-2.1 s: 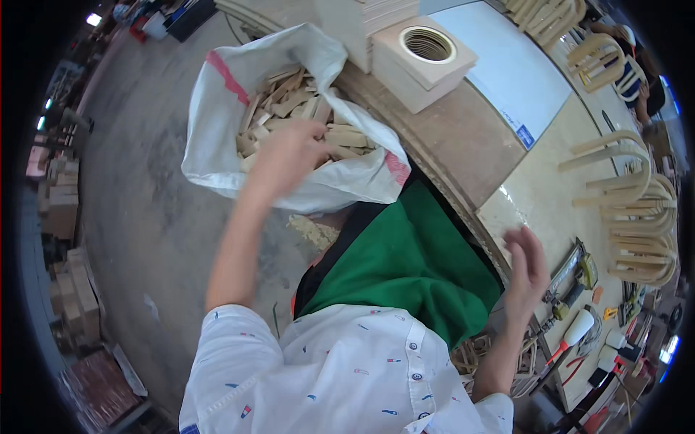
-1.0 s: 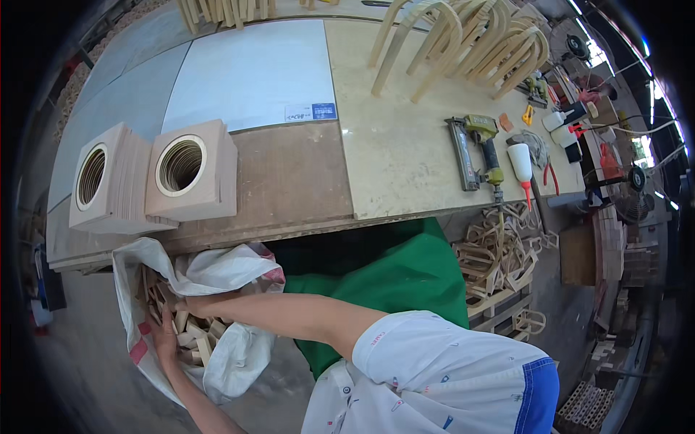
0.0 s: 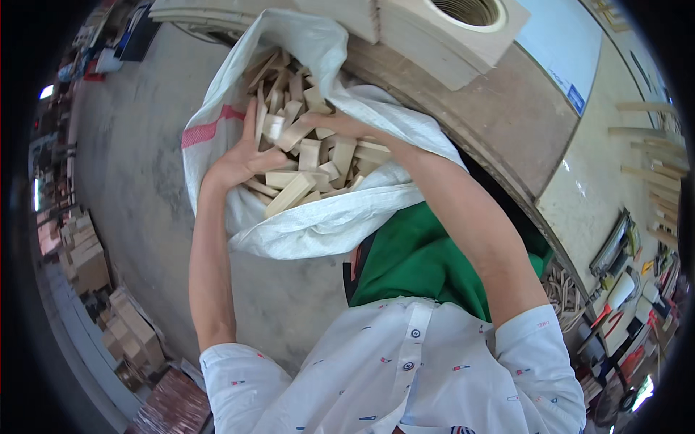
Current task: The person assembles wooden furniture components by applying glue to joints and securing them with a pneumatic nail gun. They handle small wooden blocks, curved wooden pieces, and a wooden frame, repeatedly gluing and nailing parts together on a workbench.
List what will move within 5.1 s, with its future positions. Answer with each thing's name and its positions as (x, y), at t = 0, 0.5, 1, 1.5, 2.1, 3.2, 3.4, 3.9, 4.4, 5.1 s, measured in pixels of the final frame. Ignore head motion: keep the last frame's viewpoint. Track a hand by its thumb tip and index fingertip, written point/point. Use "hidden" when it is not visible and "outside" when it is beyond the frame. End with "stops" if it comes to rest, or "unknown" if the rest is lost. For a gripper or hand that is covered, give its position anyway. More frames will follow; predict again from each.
bunch of small wooden blocks: (280, 119) (281, 110) (285, 95) (269, 88) (211, 69) (561, 25) (549, 30) stops
left hand: (286, 157)/(254, 101) (297, 153)/(259, 95) (300, 137)/(258, 80) (289, 132)/(225, 69) (220, 132)/(132, 42) (560, 28)/outside (544, 25)/outside (308, 115)/(308, 93) (299, 213)/(283, 136) (309, 211)/(294, 139)
right hand: (300, 128)/(322, 95) (291, 113)/(299, 103) (290, 109)/(300, 90) (273, 101)/(278, 82) (202, 69)/(213, 73) (577, 28)/(561, 22) (563, 37)/(556, 39) (587, 77)/(587, 68) (325, 194)/(338, 148) (318, 169)/(344, 125)

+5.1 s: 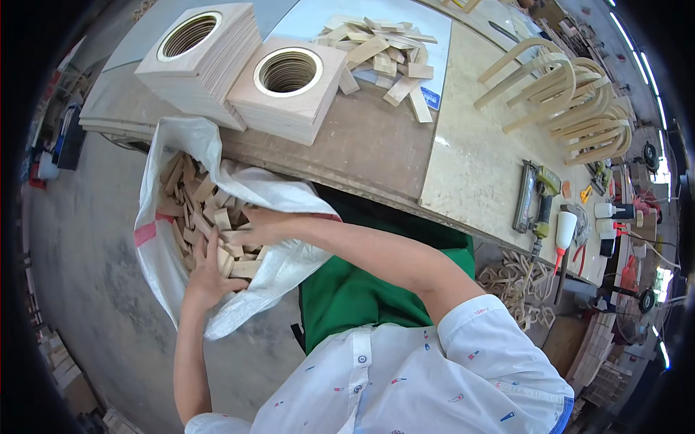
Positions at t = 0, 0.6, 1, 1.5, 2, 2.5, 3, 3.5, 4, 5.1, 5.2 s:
bunch of small wooden blocks: (233, 252) (235, 252) (245, 259) (250, 260) (250, 256) (243, 253) (195, 250) (208, 71) (423, 12) (424, 52) (424, 52)
left hand: (240, 286)/(210, 228) (247, 273)/(210, 221) (259, 282)/(224, 227) (261, 285)/(229, 234) (262, 284)/(229, 235) (254, 286)/(218, 233) (211, 289)/(166, 197) (166, 190)/outside (387, 25)/outside (378, 61)/(382, 30) (400, 94)/(390, 64)
right hand: (232, 247)/(246, 205) (229, 236)/(250, 197) (228, 244)/(247, 222) (232, 248)/(262, 225) (238, 239)/(250, 224) (230, 234)/(235, 227) (190, 200)/(191, 212) outside/(195, 16) outside/(402, 3) (424, 94)/(424, 89) (432, 96)/(431, 92)

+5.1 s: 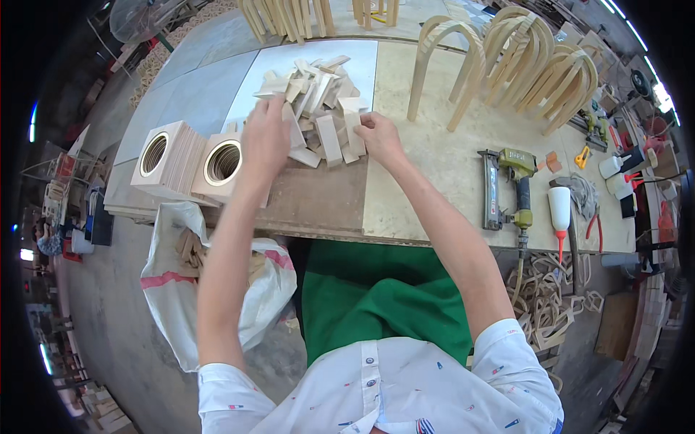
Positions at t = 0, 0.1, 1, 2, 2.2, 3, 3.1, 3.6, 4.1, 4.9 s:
stack of flat wooden slats: (354, 128) (358, 131) (353, 176) (358, 178) (359, 174) (365, 177) (367, 178) (370, 174) (381, 178) (421, 204)
left hand: (290, 121)/(282, 94) (320, 140)/(304, 118) (341, 174)/(343, 165) (326, 148)/(317, 139) (334, 158)/(331, 148) (333, 146)/(334, 131) (333, 148)/(334, 133) (355, 165)/(357, 150) (373, 186)/(372, 157) (407, 217)/(420, 186)
right hand: (355, 127)/(357, 122) (363, 126)/(365, 122) (363, 175)/(359, 168) (364, 177)/(359, 164) (364, 174)/(361, 162) (372, 179)/(369, 169) (374, 179)/(371, 168) (380, 181)/(377, 164) (389, 185)/(384, 169) (434, 226)/(433, 211)

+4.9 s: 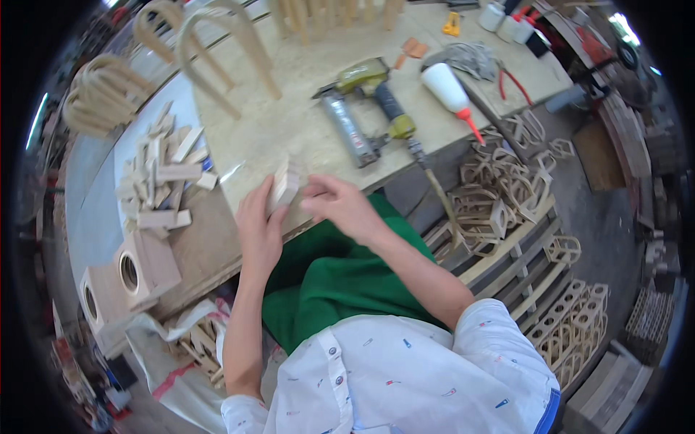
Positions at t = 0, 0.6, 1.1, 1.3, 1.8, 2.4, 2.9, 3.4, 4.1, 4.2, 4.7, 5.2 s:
white glue bottle with red nozzle: (446, 89) (454, 82) (460, 76) (466, 32) (294, 63) (296, 76) (320, 73) (300, 92) (306, 96) (306, 96) (308, 112) (335, 106)
stack of flat wooden slats: (283, 189) (295, 217) (290, 223) (286, 213) (268, 213) (267, 214) (264, 213) (262, 212) (260, 210) stops
left hand: (280, 209)/(269, 175) (301, 235)/(290, 215) (297, 240)/(286, 223) (295, 229)/(282, 210) (280, 232)/(264, 207) stops
right hand: (307, 201)/(304, 185) (417, 86)/(425, 74) (449, 77)/(451, 66) (469, 35)/(456, 13) (314, 44)/(308, 22) (304, 57)/(308, 44) (325, 60)/(329, 45) (308, 85)/(308, 62) (308, 90)/(314, 69) (310, 91)/(318, 69) (308, 108)/(319, 81) (334, 106)/(343, 80)

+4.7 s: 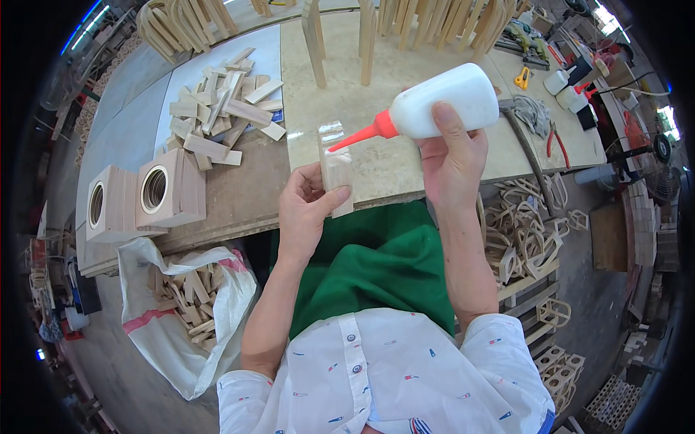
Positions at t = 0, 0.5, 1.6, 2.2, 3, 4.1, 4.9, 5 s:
white glue bottle with red nozzle: (441, 104) (458, 110) (457, 124) (446, 133) (437, 142) (441, 145) (434, 141) (436, 141)
stack of flat wooden slats: (336, 169) (331, 169) (318, 142) (320, 147) (316, 148) (317, 148) (322, 149) (323, 149)
left hand: (347, 189)/(330, 166) (343, 188)/(326, 166) (312, 131)/(318, 131) (312, 135)/(317, 137) (304, 132)/(318, 140) (304, 131)/(318, 139) (310, 132)/(322, 141) (309, 133)/(321, 141)
right hand: (439, 102)/(443, 85) (454, 109)/(459, 93) (459, 128)/(464, 96) (429, 142)/(446, 110) (416, 152)/(428, 125) (417, 150)/(430, 127) (409, 144)/(427, 113) (410, 141)/(435, 111)

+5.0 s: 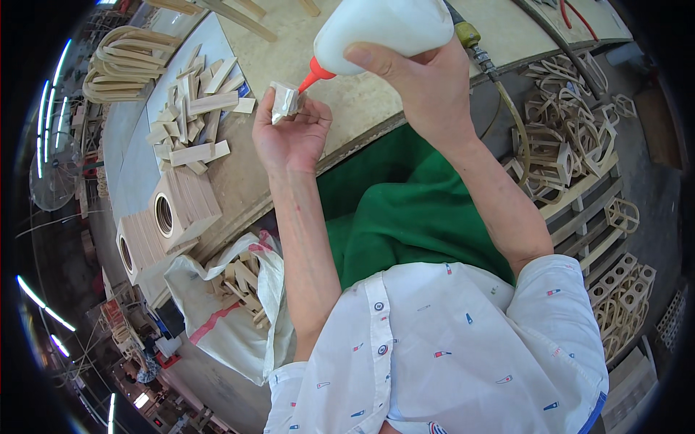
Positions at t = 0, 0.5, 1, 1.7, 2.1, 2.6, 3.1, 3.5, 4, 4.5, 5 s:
white glue bottle with red nozzle: (380, 30) (381, 40) (375, 38) (507, 2) (517, 13) stops
green pneumatic nail gun: (458, 38) (458, 38) (458, 38) (458, 38) (458, 38) (458, 38) outside (417, 7) (414, 23) stops
arched wooden frame: (261, 11) (261, 11) (261, 11) (261, 11) (261, 11) (261, 11) outside (254, 5) (303, 21) (314, 17) (290, 44)
stack of flat wooden slats: (286, 102) (276, 104) (279, 103) (253, 147) (248, 169) stops
single small wooden slat: hidden hidden hidden hidden hidden hidden hidden hidden hidden (246, 172) (317, 184)
left hand: (268, 93)/(288, 93) (260, 97)/(278, 95) (263, 96)/(281, 94) (238, 153)/(246, 141) (245, 173)/(246, 168) (244, 171)/(234, 165) (266, 33)/(257, 32) (303, 56)/(294, 56) (335, 129)/(322, 112) (253, 179)/(238, 179) (320, 177)/(309, 168)
right hand: (350, 47)/outside (358, 59)/(366, 28) (351, 62)/(361, 26) outside (505, 13)/(508, 6) (468, 19)/outside (450, 26)/outside (446, 19)/outside (358, 60)/(363, 49) (361, 41)/(358, 26) (341, 180)/(320, 169)

